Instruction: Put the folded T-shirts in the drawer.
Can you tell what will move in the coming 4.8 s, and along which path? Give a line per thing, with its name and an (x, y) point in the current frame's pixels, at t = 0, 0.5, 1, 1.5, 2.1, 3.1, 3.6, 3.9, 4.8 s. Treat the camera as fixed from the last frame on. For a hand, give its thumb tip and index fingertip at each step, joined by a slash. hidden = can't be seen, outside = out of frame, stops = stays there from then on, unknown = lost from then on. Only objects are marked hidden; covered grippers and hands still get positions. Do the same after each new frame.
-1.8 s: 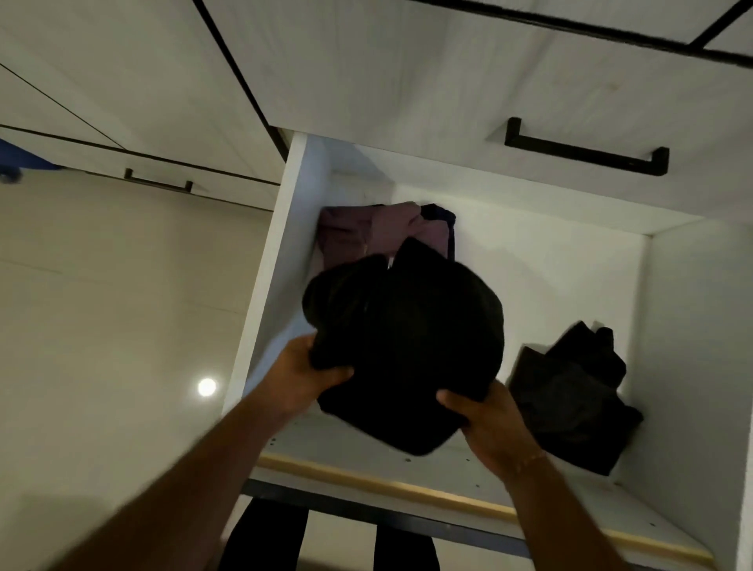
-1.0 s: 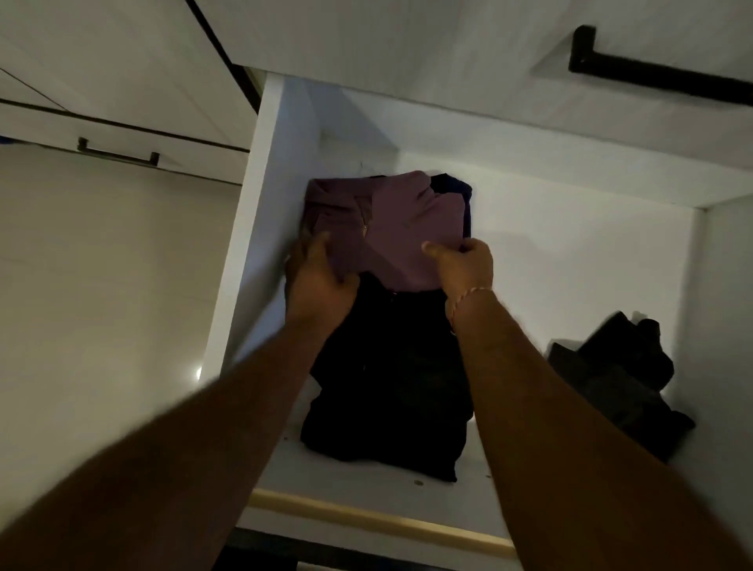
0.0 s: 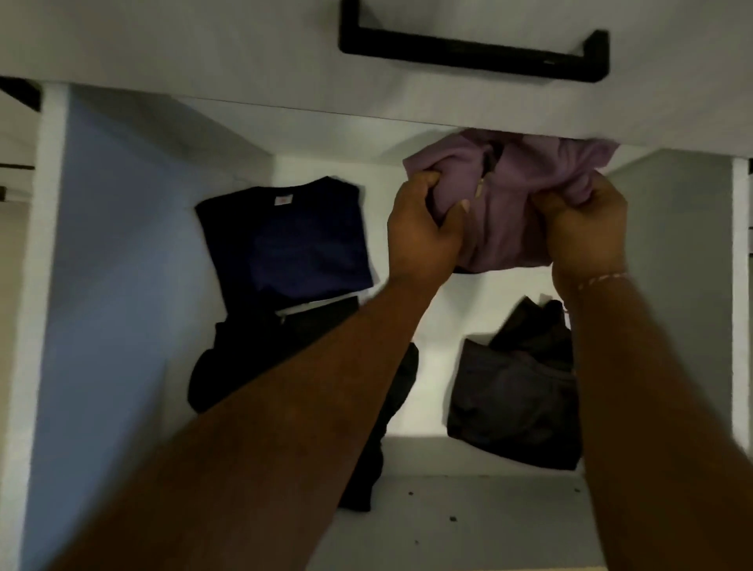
black folded T-shirt: (277, 353) (323, 406) (314, 380) (301, 404) (301, 404) hidden hidden hidden hidden
mauve zip-neck top: (506, 198) (483, 223) (483, 223) (483, 223) hidden hidden hidden hidden hidden
charcoal folded T-shirt: (524, 389) (552, 398) (516, 395) (526, 420) (526, 420) hidden hidden hidden hidden
white drawer with black handle: (429, 324) (429, 324) (429, 324) (421, 374) (431, 264) (406, 191) stops
white drawer with black handle: hidden hidden hidden hidden hidden (381, 222) (397, 244) (399, 301) outside
left hand: (455, 207)/(435, 189) (373, 409)/(382, 343) (324, 458)/(309, 377) outside/(310, 551) (241, 372)/(212, 393) (366, 251)/(366, 213) (361, 340)/(364, 294) (322, 404)/(319, 362) outside
right hand: (534, 192)/(539, 189) (461, 340)/(505, 319) (444, 416)/(466, 351) outside/(357, 553) (445, 390)/(460, 395) (400, 254)/(395, 222) (381, 326)/(399, 289) (370, 425)/(396, 369) outside

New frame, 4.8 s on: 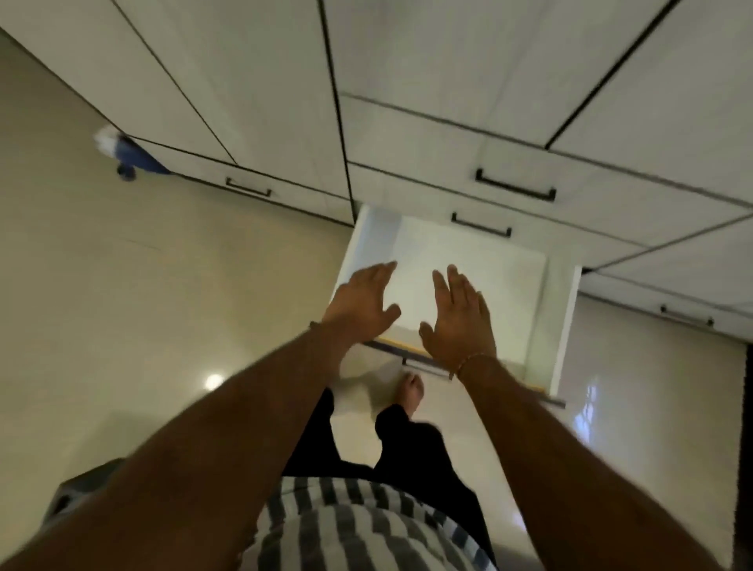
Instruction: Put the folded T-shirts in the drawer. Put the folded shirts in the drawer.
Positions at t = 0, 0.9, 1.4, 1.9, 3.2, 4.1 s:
left hand: (396, 306)/(390, 259) outside outside outside outside outside
right hand: (422, 321)/(440, 270) outside outside outside outside outside

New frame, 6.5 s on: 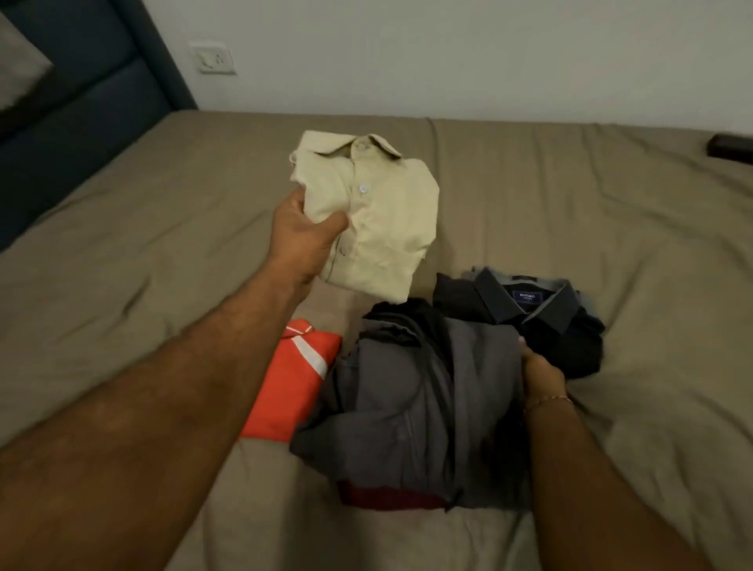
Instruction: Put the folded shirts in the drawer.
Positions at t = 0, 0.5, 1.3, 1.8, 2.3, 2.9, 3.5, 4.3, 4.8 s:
gray folded garment: (418, 406) (413, 470) (413, 470) (353, 467) (346, 514) hidden hidden hidden hidden
maroon folded shirt: (388, 498) (388, 498) (388, 498) (380, 520) outside hidden hidden hidden hidden
cream folded shirt: (367, 214) (405, 239) (425, 394) (442, 390) (458, 432) outside hidden hidden hidden
black shirt with gray collar: (529, 318) (630, 294) (535, 370) (533, 371) hidden hidden hidden hidden hidden
left hand: (346, 224)/(340, 197) (340, 253)/(333, 215) (331, 384)/(331, 391) (372, 399)/(371, 417) (371, 441)/(395, 449) outside unknown
right hand: (519, 341)/(524, 364) (571, 315)/(563, 314) (456, 400)/(565, 364) (471, 397)/(514, 377) (482, 458)/(510, 414) outside unknown

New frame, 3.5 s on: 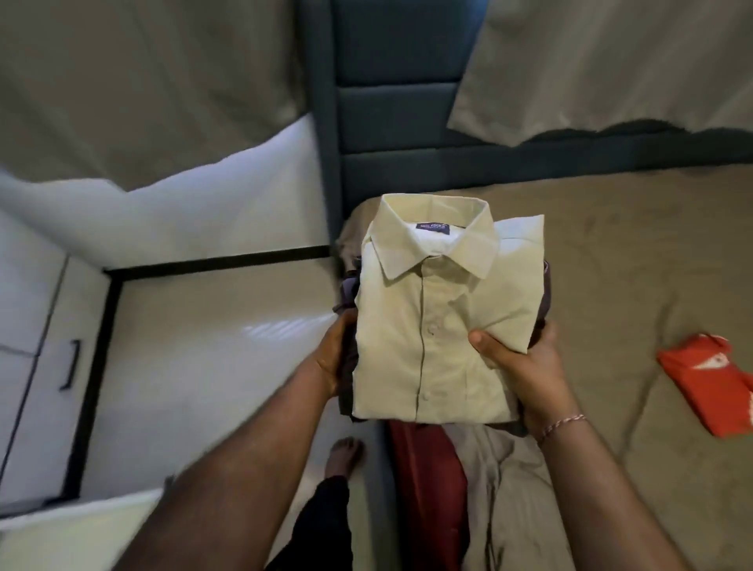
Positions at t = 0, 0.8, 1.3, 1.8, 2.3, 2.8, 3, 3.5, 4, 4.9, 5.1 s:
gray folded garment: (348, 353) hidden hidden outside outside outside stops
cream folded shirt: (445, 316) outside outside outside outside outside outside outside outside stops
black shirt with gray collar: (546, 294) hidden hidden outside outside outside outside outside outside outside outside
left hand: (366, 310)/(378, 327) outside outside outside outside outside outside outside outside outside outside
right hand: (470, 341)/(513, 313) outside unknown

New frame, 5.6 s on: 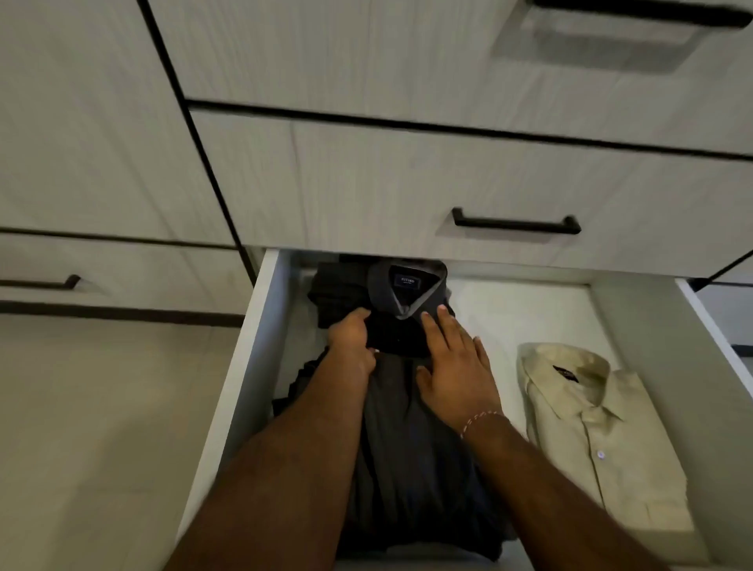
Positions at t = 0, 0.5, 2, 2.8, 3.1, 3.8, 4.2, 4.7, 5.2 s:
white drawer with black handle: (488, 412) (488, 412) (488, 412) (488, 412) (488, 412) (488, 412) (524, 438) (502, 347) (472, 302)
gray folded garment: (400, 459) (395, 452) (360, 460) (513, 309) (531, 326) (538, 330) (538, 330) hidden hidden
left hand: (374, 309)/(373, 313) (373, 425)/(326, 376) (319, 460)/(341, 454) (456, 314)/(487, 307) (469, 337)/(478, 347) (467, 564)/(479, 489) outside/(508, 544) (432, 367)/(444, 328) (377, 351)/(400, 299)
right hand: (421, 368)/(428, 314) (418, 410)/(443, 387) (428, 428)/(381, 387) (579, 365)/(541, 316) (554, 359)/(548, 311) (475, 460)/(457, 414) (469, 404)/(461, 391) (494, 363)/(495, 356) (441, 365)/(468, 314)

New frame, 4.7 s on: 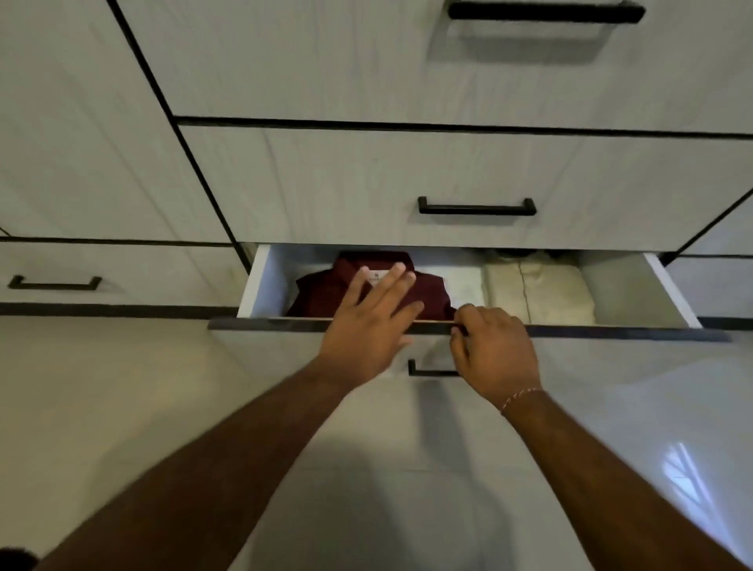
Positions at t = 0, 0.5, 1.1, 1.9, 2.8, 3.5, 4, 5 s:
white drawer with black handle: (471, 191) (471, 191) (464, 191) (552, 174) hidden hidden hidden hidden
white drawer with black handle: (467, 318) (449, 281) (437, 272) hidden hidden hidden hidden hidden
left hand: (406, 338)/(416, 303) (364, 330)/(383, 281) (423, 238)/(426, 204) (410, 434)/(424, 300) unknown
right hand: (461, 333)/(463, 327) (423, 341)/(447, 293) (464, 242)/(465, 203) (581, 486)/(613, 304) unknown

